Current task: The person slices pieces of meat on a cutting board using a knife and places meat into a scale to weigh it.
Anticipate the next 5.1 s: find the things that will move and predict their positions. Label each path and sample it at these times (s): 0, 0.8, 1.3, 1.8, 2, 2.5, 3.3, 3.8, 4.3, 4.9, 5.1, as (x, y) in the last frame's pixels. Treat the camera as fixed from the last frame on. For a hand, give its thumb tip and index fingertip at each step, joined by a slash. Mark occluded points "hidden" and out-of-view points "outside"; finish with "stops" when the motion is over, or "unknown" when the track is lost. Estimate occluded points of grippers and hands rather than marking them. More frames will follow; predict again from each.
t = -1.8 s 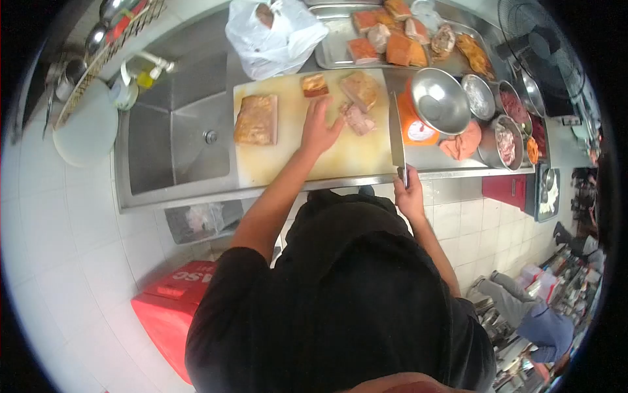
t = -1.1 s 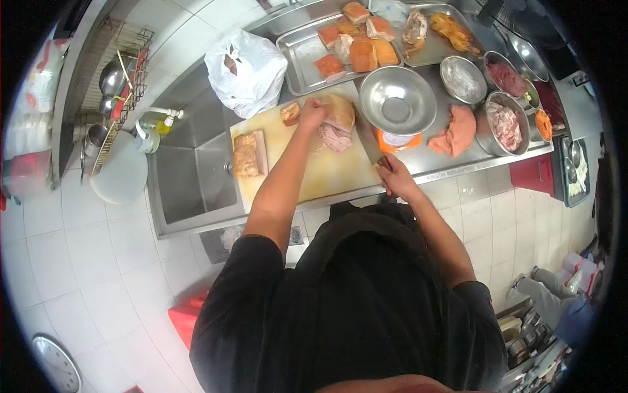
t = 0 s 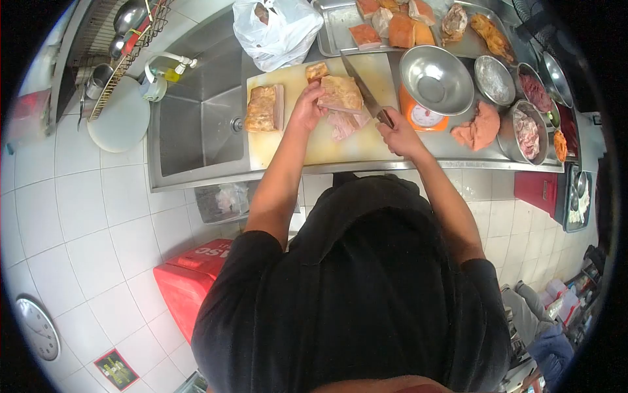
large chef's knife: (366, 94) (351, 123) (357, 122) (354, 135) (348, 121) (369, 127) (368, 131) (361, 125) (354, 115) (366, 134) (362, 124)
block of roast pork with browned skin: (339, 94) (294, 137) (315, 125) (326, 139) (326, 129) (347, 138) (346, 130) stops
pile of thin pale pork trimmings: (346, 123) (353, 106) (368, 88) stops
left hand: (321, 89)/(323, 81) (276, 138)/(281, 132) (316, 132)/(299, 114) (329, 153)/(317, 134) (332, 148)/(328, 130) (355, 158)/(348, 137) (353, 133)/(344, 117) stops
right hand: (379, 126)/(377, 119) (370, 144)/(370, 142) (380, 151)/(380, 141) (374, 161)/(377, 153) (364, 147)/(368, 140) (379, 148)/(386, 144) (385, 158)/(386, 150) (376, 146)/(378, 137) (365, 137)/(369, 127) (380, 161)/(381, 150) (375, 157)/(376, 146)

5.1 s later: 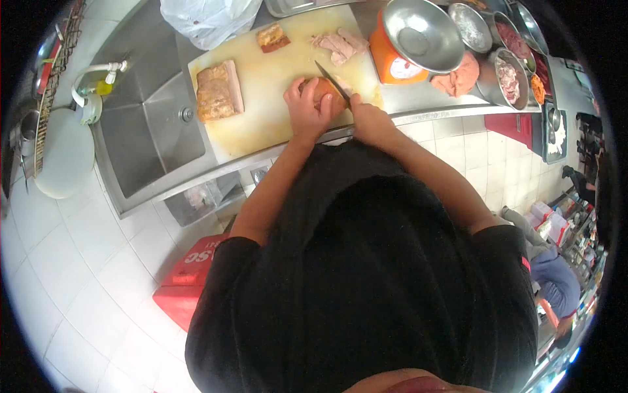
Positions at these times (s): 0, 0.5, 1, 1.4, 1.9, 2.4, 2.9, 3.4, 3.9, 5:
large chef's knife: (339, 87) (359, 54) (354, 117) (361, 89) (363, 90) (340, 91) (337, 92) (330, 85) (338, 97) (332, 86)
block of roast pork with browned skin: (325, 95) (323, 99) (311, 105) (328, 94) (327, 95) (318, 103) (322, 102) (324, 100) stops
left hand: (328, 96)/(314, 80) (326, 100)/(307, 82) (322, 107)/(291, 87) (337, 110)/(324, 69) (332, 115)/(323, 74) (306, 113)/(286, 90) (331, 112)/(321, 85) (332, 105)/(323, 84) stops
right hand: (360, 122)/(358, 109) (375, 79)/(376, 69) (377, 134)/(376, 123) (381, 111)/(382, 102) (382, 111)/(385, 103) (366, 117)/(364, 106) (362, 121)/(361, 111) (356, 112)/(353, 101) (363, 123)/(359, 105) (357, 117)/(354, 104)

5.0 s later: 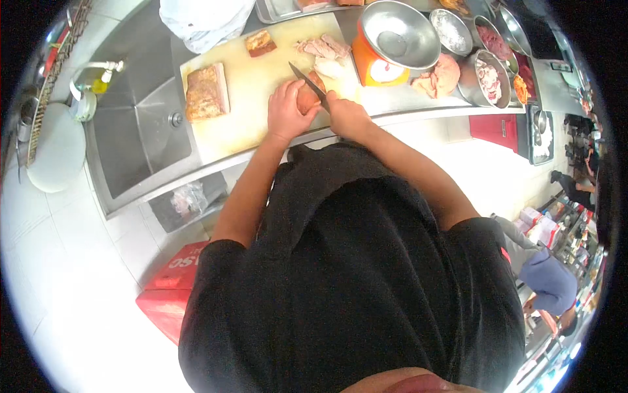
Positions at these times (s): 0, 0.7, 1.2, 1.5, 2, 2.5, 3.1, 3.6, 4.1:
large chef's knife: (314, 87) (322, 92) (325, 90) (325, 87) (327, 89) (329, 88) (324, 92) (311, 86) (279, 92)
block of roast pork with browned skin: (307, 96) (278, 91) (419, 26) (414, 41) (420, 42) (411, 34) (288, 98) (276, 107) (269, 106)
left hand: (317, 107)/(303, 81) (292, 96)/(261, 68) (425, 43)/(422, 2) (416, 53)/(421, 20) (418, 56)/(430, 20) (421, 43)/(409, 2) (289, 89)/(268, 85) (272, 104)/(265, 103) (272, 103)/(262, 92)
right hand: (337, 117)/(335, 105) (349, 118)/(344, 106) (350, 112)/(348, 106) (345, 111)/(339, 104) (349, 116)/(343, 105) (351, 111)/(345, 106) (349, 113)/(343, 100) (335, 108)/(334, 99) (306, 111)/(305, 102)

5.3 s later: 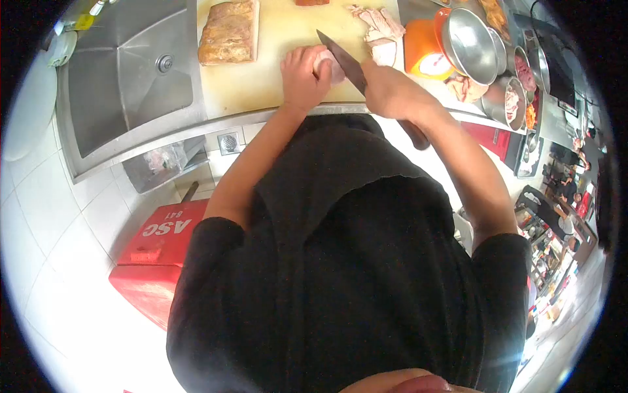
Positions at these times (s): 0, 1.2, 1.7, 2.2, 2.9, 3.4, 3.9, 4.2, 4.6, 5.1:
large chef's knife: (348, 65) (361, 53) (368, 72) (363, 70) (368, 68) (364, 67) (362, 64) (357, 66) (357, 73) (354, 63)
block of roast pork with browned skin: (329, 67) (327, 70) (318, 55) (481, 26) (472, 56) (474, 59) (463, 8) outside (341, 26) (320, 65)
left hand: (327, 61)/(324, 48) (336, 90)/(319, 50) (324, 56)/(304, 26) (483, 42)/(502, 8) (472, 70)/(493, 50) (476, 72)/(496, 52) (479, 4)/outside outside (346, 34)/outside (327, 85)/(316, 46)
right hand: (373, 83)/(368, 75) (377, 81)/(376, 62) (386, 102)/(387, 89) (380, 99)/(374, 84) (378, 103)/(375, 93) (374, 102)/(370, 86) (378, 100)/(372, 83) (377, 96)/(372, 82) (375, 97)/(373, 85) (373, 89)/(373, 81)

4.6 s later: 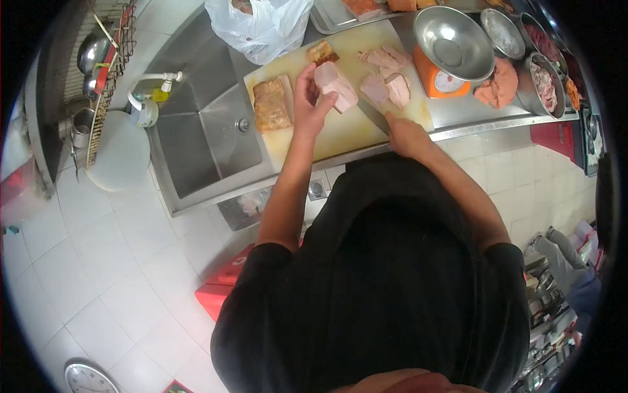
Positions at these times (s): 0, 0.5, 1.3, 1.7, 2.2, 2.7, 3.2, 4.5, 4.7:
large chef's knife: (375, 116) (367, 109) (367, 117) (375, 113) (388, 115) (387, 120) (382, 122) (358, 88) (367, 104)
block of roast pork with browned skin: (334, 86) (338, 120) (329, 118) (326, 119) (341, 125) (344, 125) (329, 110) (344, 109) (343, 110)
left hand: (335, 94)/(316, 66) (349, 135)/(328, 106) (333, 134)/(311, 105) (323, 134)/(320, 110) (328, 141)/(312, 116) (348, 142)/(336, 112) (323, 114)/(320, 113) (353, 119)/(336, 94) (355, 124)/(334, 95)
right hand: (397, 133)/(393, 123) (388, 127)/(388, 120) (391, 135)/(392, 125) (397, 132)/(397, 120) (406, 134)/(408, 123) (405, 137)/(406, 127) (402, 141)/(403, 130) (377, 108)/(377, 97) (388, 121)/(386, 112)

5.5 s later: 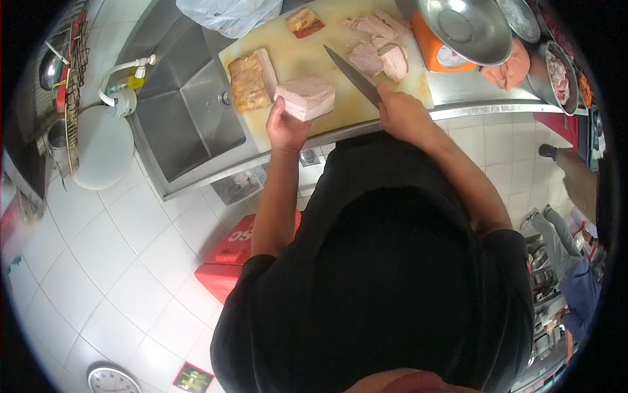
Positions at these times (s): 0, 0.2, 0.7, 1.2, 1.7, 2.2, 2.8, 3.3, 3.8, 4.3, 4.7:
large chef's knife: (358, 80) (360, 82) (352, 78) (327, 72) (328, 77) (325, 81) (325, 80) (332, 83) (335, 81) (336, 80) (358, 84)
block of roast pork with browned skin: (306, 98) (305, 98) (330, 97) (329, 97) (328, 99) (329, 98) (330, 98) (329, 96) (332, 95) (332, 95) (317, 93)
left hand: (278, 99)/(296, 80) (281, 99)/(293, 79) (345, 113)/(321, 82) (342, 111)/(324, 83) (344, 111)/(327, 83) (343, 110)/(327, 84) (343, 109)/(327, 83) (345, 109)/(326, 82) (344, 109)/(328, 79) (345, 108)/(327, 77) (323, 102)/(296, 73)
right hand: (384, 105)/(385, 93) (385, 107)/(386, 95) (378, 102)/(380, 93) (354, 96)/(357, 88) (353, 97)/(356, 91) (353, 99)/(353, 91) (354, 101)/(353, 91) (361, 111)/(360, 99) (362, 112)/(362, 100) (363, 110)/(361, 97) (389, 115)/(380, 100)

